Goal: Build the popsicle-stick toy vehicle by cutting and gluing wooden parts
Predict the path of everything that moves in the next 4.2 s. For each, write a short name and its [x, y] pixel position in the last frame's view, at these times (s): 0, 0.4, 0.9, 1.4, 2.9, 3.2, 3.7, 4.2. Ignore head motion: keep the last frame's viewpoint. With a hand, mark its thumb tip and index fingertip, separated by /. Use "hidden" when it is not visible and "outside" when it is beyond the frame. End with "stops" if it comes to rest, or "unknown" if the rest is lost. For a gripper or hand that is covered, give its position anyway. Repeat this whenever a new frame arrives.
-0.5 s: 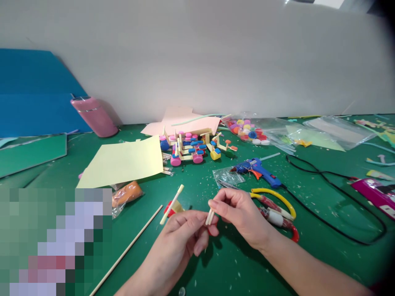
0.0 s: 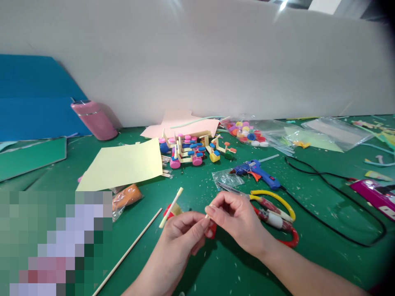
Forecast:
short wooden stick: [207, 216] [207, 208] [207, 208] [208, 210] [204, 222] [201, 209] [198, 216] [198, 219]
short wooden stick: [209, 215] [211, 208] [210, 209] [211, 209] [207, 221] [202, 206] [200, 214] [200, 217]
left hand: [212, 218]/[216, 230] [211, 218]/[214, 227] [211, 217]/[213, 227] [210, 217]/[213, 226] [207, 222]/[208, 238] [205, 218]/[208, 213] [204, 213]/[207, 218] [203, 211]/[206, 219]
right hand: [205, 209]/[211, 218] [203, 218]/[209, 215] [204, 216]/[207, 215] [204, 211]/[209, 216] [212, 222]/[210, 225] [206, 211]/[203, 218] [203, 220]/[203, 235] [202, 222]/[206, 237]

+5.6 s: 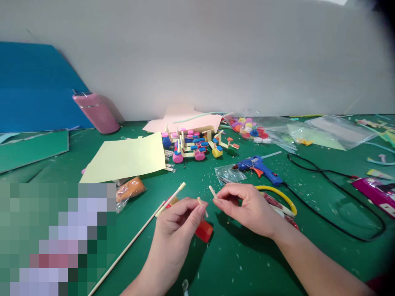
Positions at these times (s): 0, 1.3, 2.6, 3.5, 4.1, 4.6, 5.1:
short wooden stick: [202, 207] [208, 214] [206, 218] [232, 190] [232, 208] [214, 218] [213, 227]
short wooden stick: [214, 193] [215, 210] stops
blue hot glue gun: [256, 164] [256, 164] [253, 164] [259, 161] [272, 148] [240, 181] [230, 185]
left hand: [207, 208]/[210, 210] [211, 210]/[206, 218] [208, 213]/[204, 222] [233, 191]/[239, 197] [236, 199]/[231, 212] [216, 212]/[213, 221] [214, 217]/[211, 228]
right hand: [216, 205]/[216, 211] [204, 242]/[197, 201] [266, 174]/[261, 170] [269, 172]/[265, 171] [276, 165]/[274, 165] [223, 204]/[228, 199] [208, 208]/[215, 206]

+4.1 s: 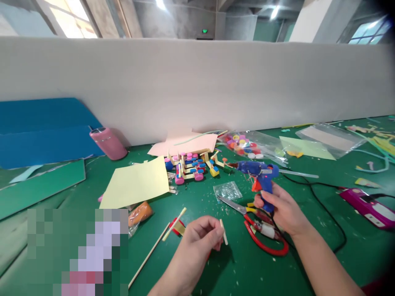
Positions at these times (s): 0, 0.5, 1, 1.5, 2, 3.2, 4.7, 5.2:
short wooden stick: [223, 232] [210, 242] [210, 249] [210, 247] [208, 247] [202, 232] [204, 237] [205, 237]
blue hot glue gun: [259, 171] [229, 202] [219, 206] [218, 204] [216, 205] [257, 224] stops
left hand: [226, 225]/[223, 235] [211, 236]/[210, 244] [210, 240]/[209, 249] [210, 239]/[210, 248] [207, 239]/[208, 246] [202, 228]/[200, 237] [204, 233]/[203, 240] [204, 232]/[204, 238]
right hand: [260, 191]/[259, 188] [217, 229]/[222, 222] [205, 232]/[212, 229] [203, 229]/[210, 230] [204, 229]/[207, 227] [259, 248]/[259, 255] stops

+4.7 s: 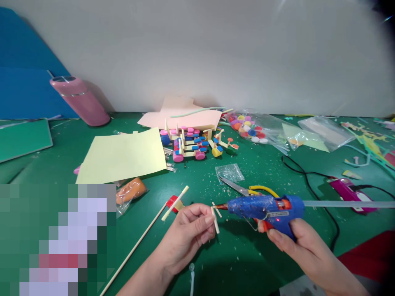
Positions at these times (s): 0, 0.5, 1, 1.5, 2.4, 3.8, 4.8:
blue hot glue gun: [267, 210] [267, 210] [267, 212] [268, 213] [269, 217] [272, 222] [274, 227]
right hand: [270, 231]/[266, 235] [272, 232]/[269, 237] [272, 233]/[264, 233] [274, 235]/[266, 236] [275, 237]/[267, 239] [278, 243]/[271, 245] [281, 250]/[272, 249]

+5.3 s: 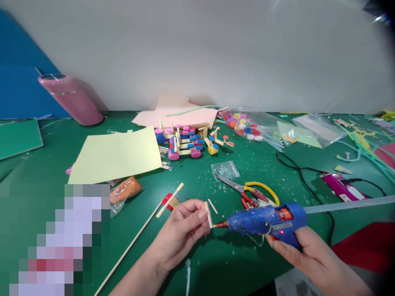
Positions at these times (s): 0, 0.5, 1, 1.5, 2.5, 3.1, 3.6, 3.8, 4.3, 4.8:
blue hot glue gun: [268, 221] [266, 217] [269, 223] [269, 223] [268, 225] [268, 167] [256, 167] [259, 169] stops
right hand: [274, 241]/[266, 241] [273, 238]/[267, 241] [276, 245]/[269, 245] [275, 244]/[267, 243] [276, 246]/[268, 244] [273, 181]/[271, 182] [256, 177]/[257, 171] [224, 201]/[222, 202] [220, 208]/[217, 213] [214, 218]/[216, 211]

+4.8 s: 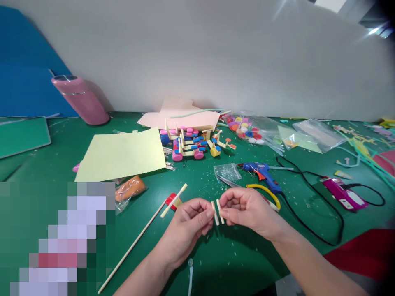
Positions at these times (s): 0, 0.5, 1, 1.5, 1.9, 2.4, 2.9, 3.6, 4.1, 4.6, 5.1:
right hand: [219, 216]/[220, 210] [218, 219]/[220, 211] [217, 218]/[220, 213] [217, 220]/[220, 213] [217, 220]/[220, 214] [217, 222]/[221, 213] [216, 220]/[220, 213] [217, 220]/[220, 213] [221, 229]/[216, 207] [218, 232]/[212, 202] [219, 231]/[212, 205]

